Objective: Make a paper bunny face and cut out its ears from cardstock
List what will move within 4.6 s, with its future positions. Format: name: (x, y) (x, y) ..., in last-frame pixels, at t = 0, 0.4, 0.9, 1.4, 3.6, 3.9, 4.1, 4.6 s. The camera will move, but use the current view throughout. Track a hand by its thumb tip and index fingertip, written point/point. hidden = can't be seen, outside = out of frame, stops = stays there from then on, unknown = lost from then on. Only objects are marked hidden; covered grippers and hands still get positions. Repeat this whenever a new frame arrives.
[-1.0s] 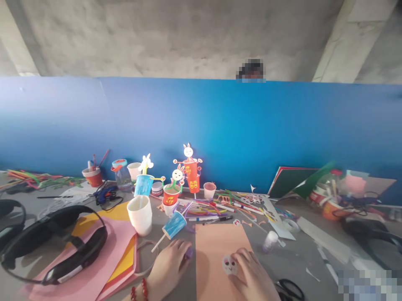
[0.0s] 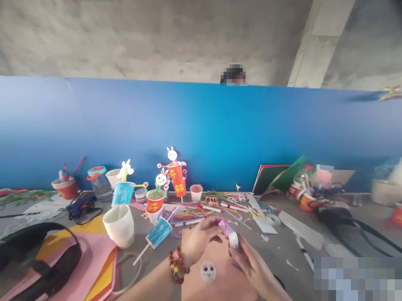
small clear glue bottle: (235, 245) (228, 256) (250, 237) (260, 242) (249, 241) stops
purple glue cap: (225, 227) (220, 243) (253, 226) (255, 232) stops
white marker with black tip: (306, 255) (306, 255) (306, 255) (306, 255) outside (216, 276) (210, 258) (257, 246)
small translucent marker cap: (299, 243) (299, 243) (299, 243) (299, 243) hidden (190, 282) (188, 270) (186, 293)
left hand: (225, 227)/(228, 224) (219, 245)/(226, 239) (190, 250)/(194, 240) (183, 276)/(194, 275) (206, 297)/outside (187, 278)/(188, 288) (185, 272)/(187, 275) (186, 280)/outside
right hand: (233, 250)/(228, 238) (224, 259)/(224, 261) (245, 232)/(249, 237) (253, 244)/(259, 235) unknown

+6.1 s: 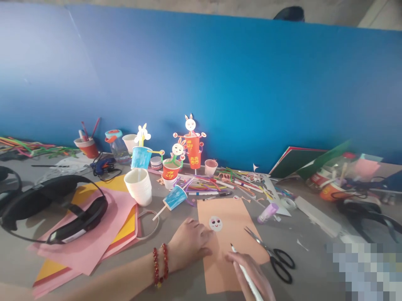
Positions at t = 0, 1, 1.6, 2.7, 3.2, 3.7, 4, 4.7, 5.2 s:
white marker with black tip: (247, 276) (252, 267) (255, 277) (263, 273) (262, 272) (260, 274) stops
left hand: (211, 253)/(212, 236) (207, 254)/(205, 237) (207, 245)/(205, 250) (223, 259)/(222, 252) (223, 257)/(226, 253) stops
right hand: (235, 263)/(227, 256) (237, 257)/(237, 263) (234, 261)/(237, 272) (244, 261)/(248, 276) (243, 260)/(248, 276) (242, 262)/(248, 278) (242, 262)/(247, 277) (242, 262)/(247, 277) (242, 267)/(248, 281)

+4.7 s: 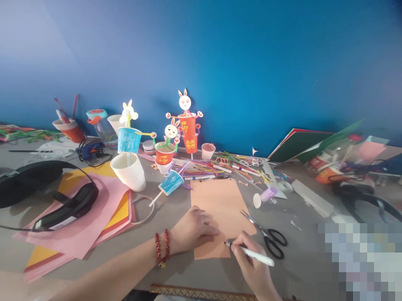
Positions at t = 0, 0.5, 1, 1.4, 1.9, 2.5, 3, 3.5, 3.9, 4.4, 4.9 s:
right hand: (236, 243)/(239, 256) (235, 247)/(241, 259) (235, 249)/(243, 262) (238, 242)/(241, 254) (235, 242)/(239, 255) (237, 244)/(243, 259) (237, 248)/(245, 262) (240, 246)/(243, 259) (231, 246)/(235, 258) stops

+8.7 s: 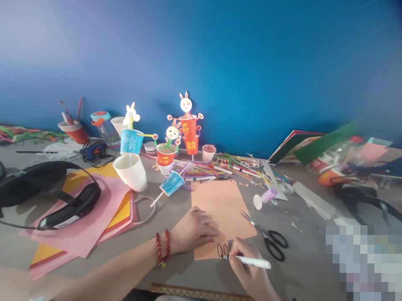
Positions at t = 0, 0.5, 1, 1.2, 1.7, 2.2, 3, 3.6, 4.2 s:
white marker with black tip: (248, 261) (250, 257) (248, 260) (247, 260) (247, 259) (255, 255) (237, 247) (225, 232) (217, 218)
small translucent marker cap: hidden hidden hidden hidden hidden hidden (209, 233) (197, 227) (192, 218)
left hand: (218, 241)/(220, 235) (218, 240)/(220, 235) (219, 241)/(221, 235) (219, 241)/(221, 235) (219, 241)/(220, 235) (217, 240)/(221, 235) (209, 233)/(221, 217) (202, 224)/(207, 201) (196, 202)/(209, 202)
right hand: (233, 253)/(238, 264) (234, 248)/(238, 262) (232, 251)/(238, 263) (231, 253)/(237, 264) (232, 252)/(237, 264) (237, 243)/(239, 254) (218, 235)/(221, 243) (204, 222)/(208, 233) (202, 212)/(206, 220)

